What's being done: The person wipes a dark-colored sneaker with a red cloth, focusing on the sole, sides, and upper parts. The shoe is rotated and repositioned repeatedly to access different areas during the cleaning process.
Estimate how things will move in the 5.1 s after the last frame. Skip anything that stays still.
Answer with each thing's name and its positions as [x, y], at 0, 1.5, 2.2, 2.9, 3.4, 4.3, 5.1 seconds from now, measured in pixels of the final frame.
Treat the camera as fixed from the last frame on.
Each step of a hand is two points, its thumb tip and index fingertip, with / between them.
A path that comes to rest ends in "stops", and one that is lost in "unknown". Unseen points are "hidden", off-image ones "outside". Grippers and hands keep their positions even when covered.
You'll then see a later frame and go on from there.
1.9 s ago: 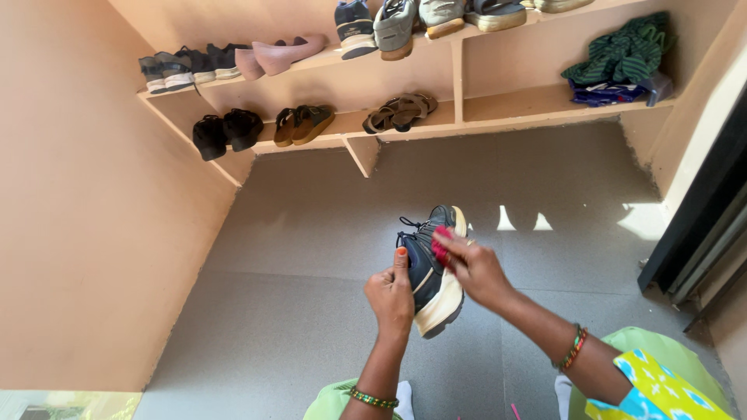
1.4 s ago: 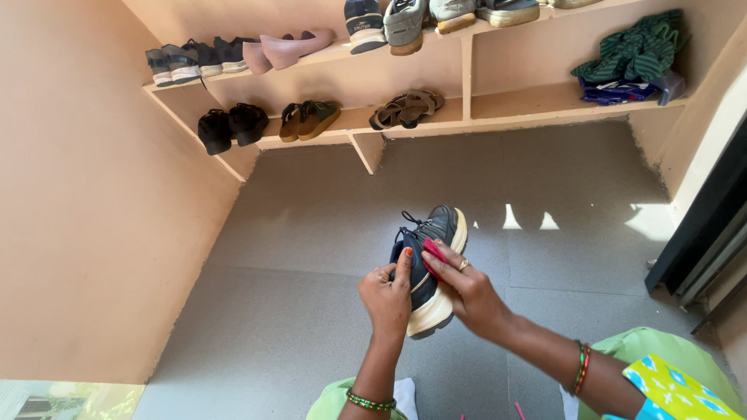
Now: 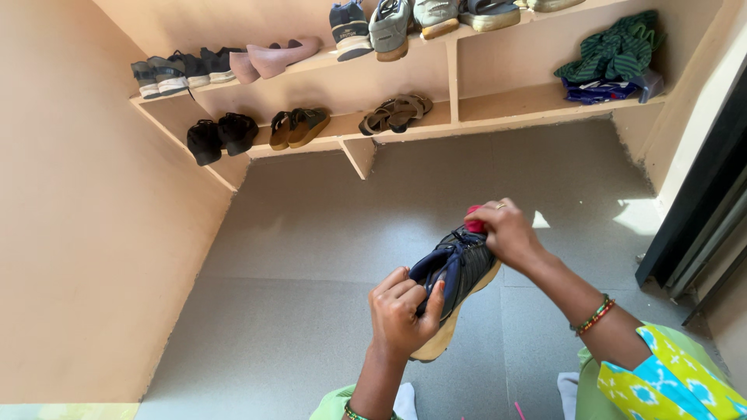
navy sneaker with cream sole: [453, 280] [434, 269] [414, 264] [411, 261] [412, 266] [427, 271] [421, 272]
red cloth: [474, 219] [471, 217] [443, 258] [434, 259] [431, 264] [484, 209] [479, 210]
left hand: [437, 281]/[425, 308] [400, 259]/[404, 279] [387, 255]/[391, 282] [379, 253]/[383, 264] [372, 254]/[384, 271] [389, 261]/[395, 279] [384, 265]/[386, 285]
right hand: [486, 226]/[470, 221] [471, 225]/[463, 211] [447, 265]/[436, 247] [444, 277]/[432, 274] [440, 267]/[424, 267] [484, 205]/[478, 194] [472, 216]/[474, 217]

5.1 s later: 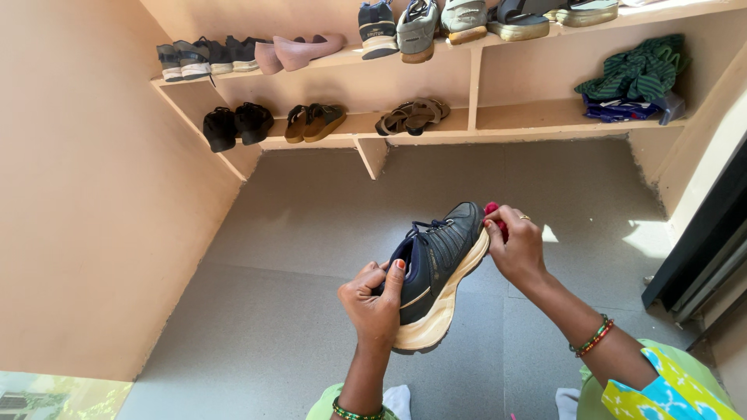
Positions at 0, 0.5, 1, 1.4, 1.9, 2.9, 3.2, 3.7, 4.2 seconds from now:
navy sneaker with cream sole: [435, 272] [428, 262] [421, 261] [425, 258] [430, 261] [428, 265] [432, 268] [447, 277] [452, 273]
red cloth: [494, 217] [460, 246] [457, 287] [441, 273] [459, 255] [464, 255] [468, 245] [521, 215] [533, 212]
left hand: [400, 262]/[400, 282] [395, 256]/[395, 277] [388, 254]/[390, 265] [397, 251]/[399, 269] [397, 253]/[401, 261] [391, 254]/[396, 278] [392, 254]/[397, 282] [395, 255]/[400, 274] [376, 254]/[387, 262]
right hand: [487, 222]/[488, 224] [465, 252]/[463, 243] [456, 282]/[447, 272] [436, 294]/[440, 284] [456, 261]/[452, 251] [466, 254]/[455, 246] [471, 247]/[462, 238] [518, 211]/[510, 202] [529, 194]/[514, 196]

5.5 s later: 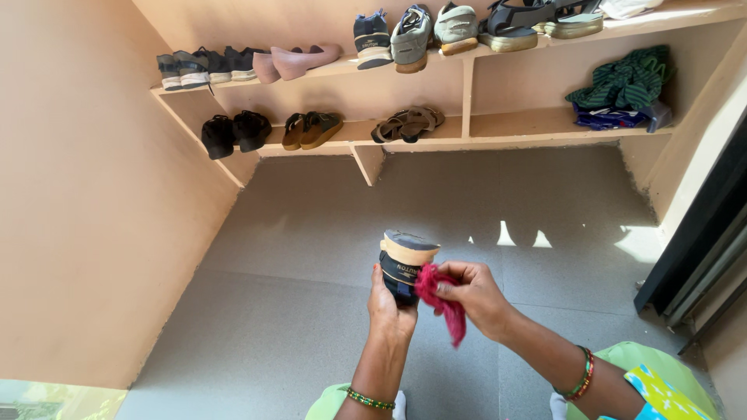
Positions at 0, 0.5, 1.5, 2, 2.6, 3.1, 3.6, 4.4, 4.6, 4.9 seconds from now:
navy sneaker with cream sole: [405, 265] [412, 266] [422, 257] [434, 270] [436, 284] [454, 293] [457, 273] [444, 252] [453, 249] [459, 252]
red cloth: [439, 294] [443, 280] [457, 252] [443, 253] [441, 259] [463, 252] [476, 269] [474, 239] [454, 253] [483, 222]
left hand: [371, 269]/[392, 261] [388, 260]/[401, 262] [436, 282]/[434, 277] [436, 287]/[431, 285] [437, 293]/[428, 292] [448, 322]/[444, 315] [470, 319]/[466, 303] [436, 280]/[408, 277] [427, 270]/[432, 273] [433, 275]/[428, 272]
right hand: [436, 286]/[428, 279] [447, 280]/[433, 259] [468, 254]/[453, 238] [451, 266]/[434, 244] [455, 281]/[433, 256] [469, 252]/[455, 245] [473, 269]/[468, 258] [478, 251]/[465, 230] [463, 266]/[448, 247] [485, 226]/[476, 210]

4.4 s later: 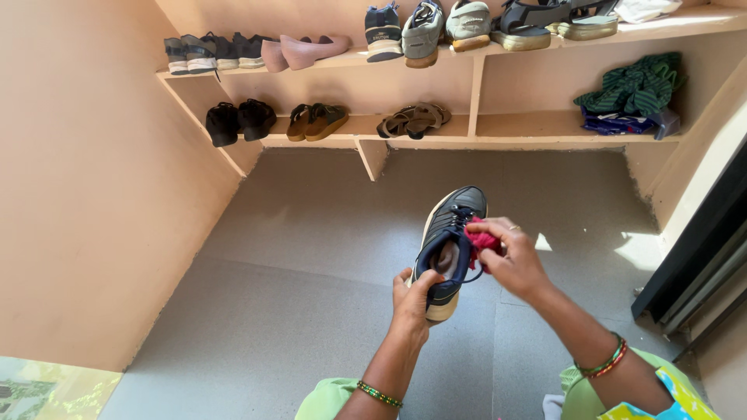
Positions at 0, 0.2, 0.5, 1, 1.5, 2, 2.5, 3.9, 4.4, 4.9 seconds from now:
navy sneaker with cream sole: [448, 249] [457, 246] [463, 249] [445, 242] [443, 238] [450, 247] [454, 256] [452, 269] [447, 274] [448, 276]
red cloth: [480, 237] [459, 249] [490, 219] [469, 248] [451, 258] [455, 257] [488, 244] [480, 247] [451, 250] [445, 256]
left hand: [439, 276]/[410, 271] [431, 265]/[434, 269] [437, 270]/[431, 267] [426, 269]/[408, 264] [439, 273]/[400, 251] [447, 281]/[402, 251] [452, 285]/[408, 249] [450, 289]/[407, 249] [451, 290]/[412, 251] [451, 289]/[416, 256]
right hand: [482, 249]/[471, 227] [468, 263]/[454, 242] [492, 224]/[484, 208] [468, 249]/[461, 236] [465, 272]/[449, 261] [465, 264]/[451, 254] [490, 244]/[475, 234] [483, 250]/[471, 242] [462, 259]/[450, 254] [458, 265]/[449, 260]

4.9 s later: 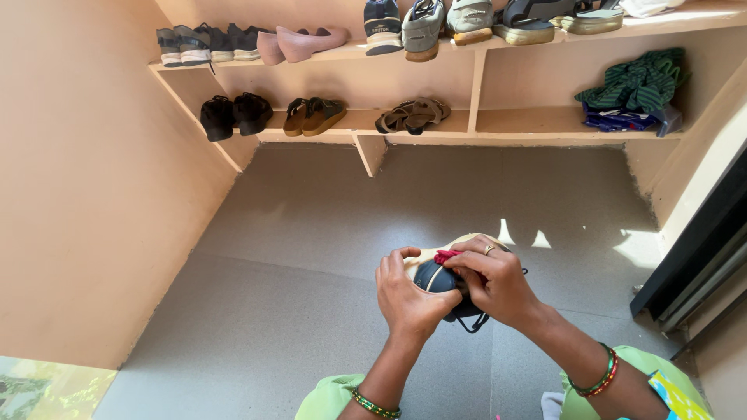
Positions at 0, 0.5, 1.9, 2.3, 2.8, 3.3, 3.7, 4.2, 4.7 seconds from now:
navy sneaker with cream sole: [449, 278] [450, 276] [456, 286] [460, 287] [458, 291] [453, 286] [453, 274] [452, 268] [450, 265]
red cloth: [447, 257] [456, 247] [447, 256] [461, 253] [442, 262] [446, 257] [475, 239] [488, 234] [483, 231]
left hand: [453, 291]/[417, 256] [452, 291]/[417, 256] [459, 297]/[424, 256] [466, 303]/[421, 250] [465, 303]/[427, 252] [458, 297]/[419, 248] [451, 293]/[403, 247] [439, 289]/[392, 246] [434, 285]/[387, 244]
right hand: [459, 266]/[450, 262] [468, 258]/[458, 252] [468, 265]/[445, 258] [476, 262]/[454, 255] [461, 269]/[439, 264] [465, 267]/[444, 264] [487, 248]/[469, 239] [497, 238]/[481, 230] [494, 238]/[479, 233]

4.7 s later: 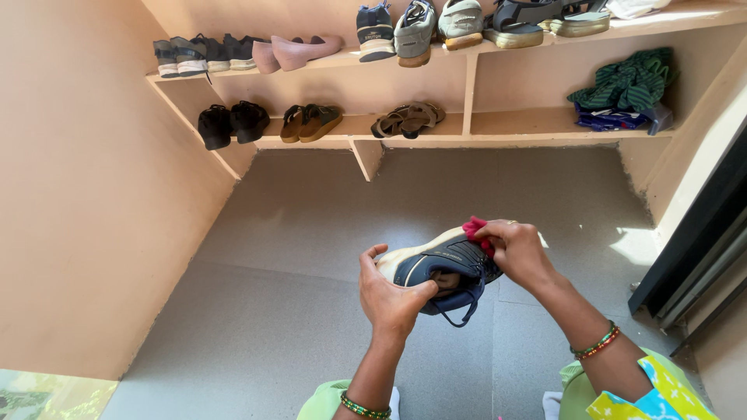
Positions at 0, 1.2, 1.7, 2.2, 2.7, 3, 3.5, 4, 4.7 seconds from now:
navy sneaker with cream sole: [445, 266] [437, 254] [428, 246] [426, 249] [431, 249] [433, 243] stops
red cloth: [477, 232] [485, 220] [489, 224] [480, 247] [486, 235] [497, 227] [486, 243] [481, 247] [471, 258]
left hand: [429, 286]/[382, 247] [418, 278]/[371, 246] [405, 271]/[359, 244] [404, 273]/[359, 246] [412, 273]/[367, 248] [408, 271]/[370, 249] stops
right hand: [489, 238]/[473, 234] [501, 229]/[488, 226] [497, 231]/[483, 222] [481, 253]/[467, 240] [487, 249]/[477, 238] [500, 236]/[487, 223] [480, 248]/[475, 232] [476, 256]/[470, 237] [466, 259]/[463, 237]

